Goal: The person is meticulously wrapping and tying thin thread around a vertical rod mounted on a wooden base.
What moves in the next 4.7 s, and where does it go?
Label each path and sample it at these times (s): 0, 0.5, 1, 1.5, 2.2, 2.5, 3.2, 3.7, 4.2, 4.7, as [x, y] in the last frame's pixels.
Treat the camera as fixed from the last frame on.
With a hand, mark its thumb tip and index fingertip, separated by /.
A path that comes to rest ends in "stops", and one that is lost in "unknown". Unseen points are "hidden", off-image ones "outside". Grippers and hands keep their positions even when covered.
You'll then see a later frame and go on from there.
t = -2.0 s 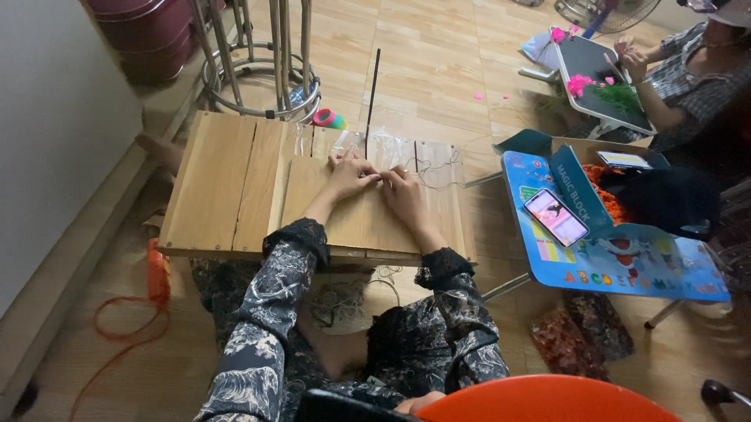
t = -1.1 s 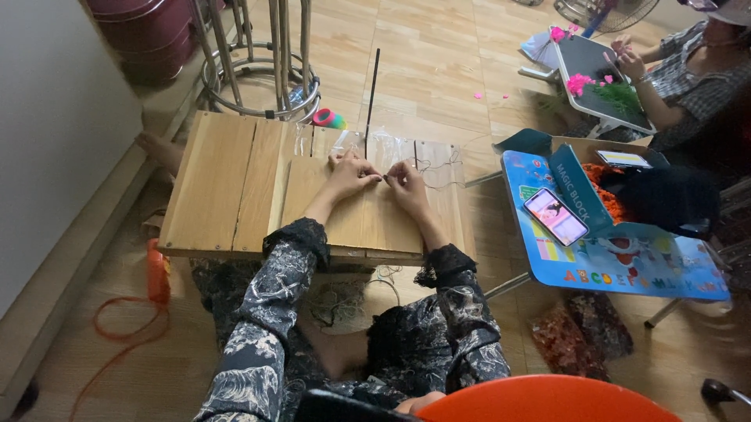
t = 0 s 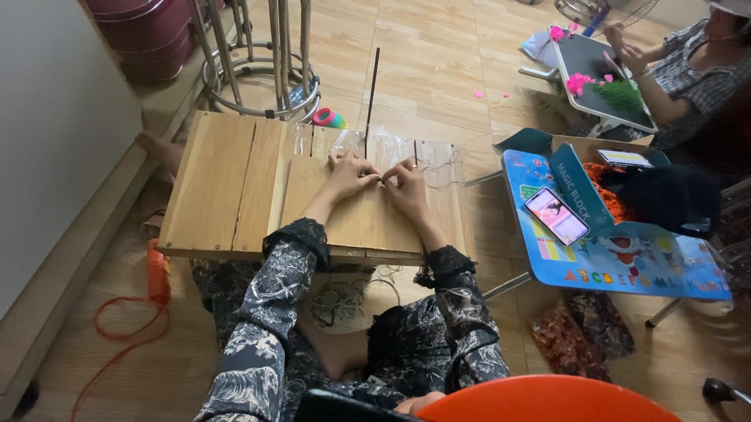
thin dark thread: [431, 170] [431, 173] [410, 169] [441, 174] [439, 177] stops
right hand: [386, 180]/[385, 176] [390, 182]/[389, 177] [434, 160]/[435, 164] [383, 185]/[386, 175] [388, 179]/[385, 181] [388, 182]/[384, 177] [385, 180]/[388, 178] [388, 185]/[388, 180] [386, 180]/[389, 177] [390, 178]/[392, 176]

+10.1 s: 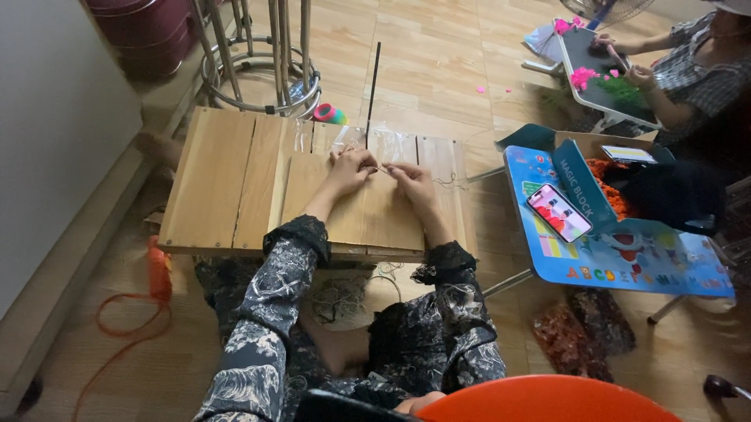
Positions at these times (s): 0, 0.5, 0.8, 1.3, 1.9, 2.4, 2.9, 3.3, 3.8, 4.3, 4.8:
thin dark thread: [440, 182] [406, 176] [414, 178] [414, 175] [412, 175] [413, 180] [408, 179] [415, 188] [423, 179] [423, 178] [429, 179]
right hand: [389, 166]/[384, 164] [431, 203]/[426, 200] [450, 183]/[444, 178] [453, 186]/[453, 175] [447, 183]/[448, 174] [449, 187]/[446, 176] [434, 189]/[431, 180] [449, 221]/[448, 221] [464, 208]/[470, 211] [455, 182]/[457, 182] [383, 177]/[381, 176]

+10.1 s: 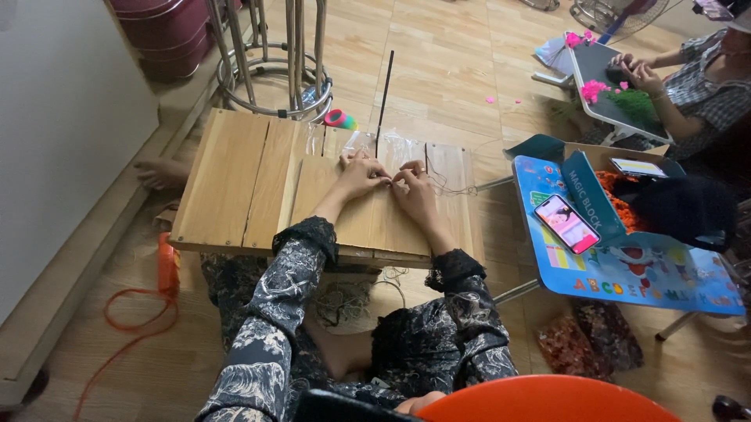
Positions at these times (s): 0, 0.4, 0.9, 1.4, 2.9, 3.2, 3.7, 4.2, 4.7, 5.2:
thin dark thread: [442, 186] [443, 187] [443, 186] [444, 189] [451, 190] [430, 182] [456, 196] stops
right hand: [395, 185]/[396, 180] [401, 185]/[401, 180] [399, 185]/[400, 183] [401, 182]/[399, 178] [401, 188]/[398, 176] [471, 182]/[469, 175] [404, 185]/[399, 179] [395, 176]/[393, 176] [393, 177]/[392, 175] [402, 176]/[400, 174]

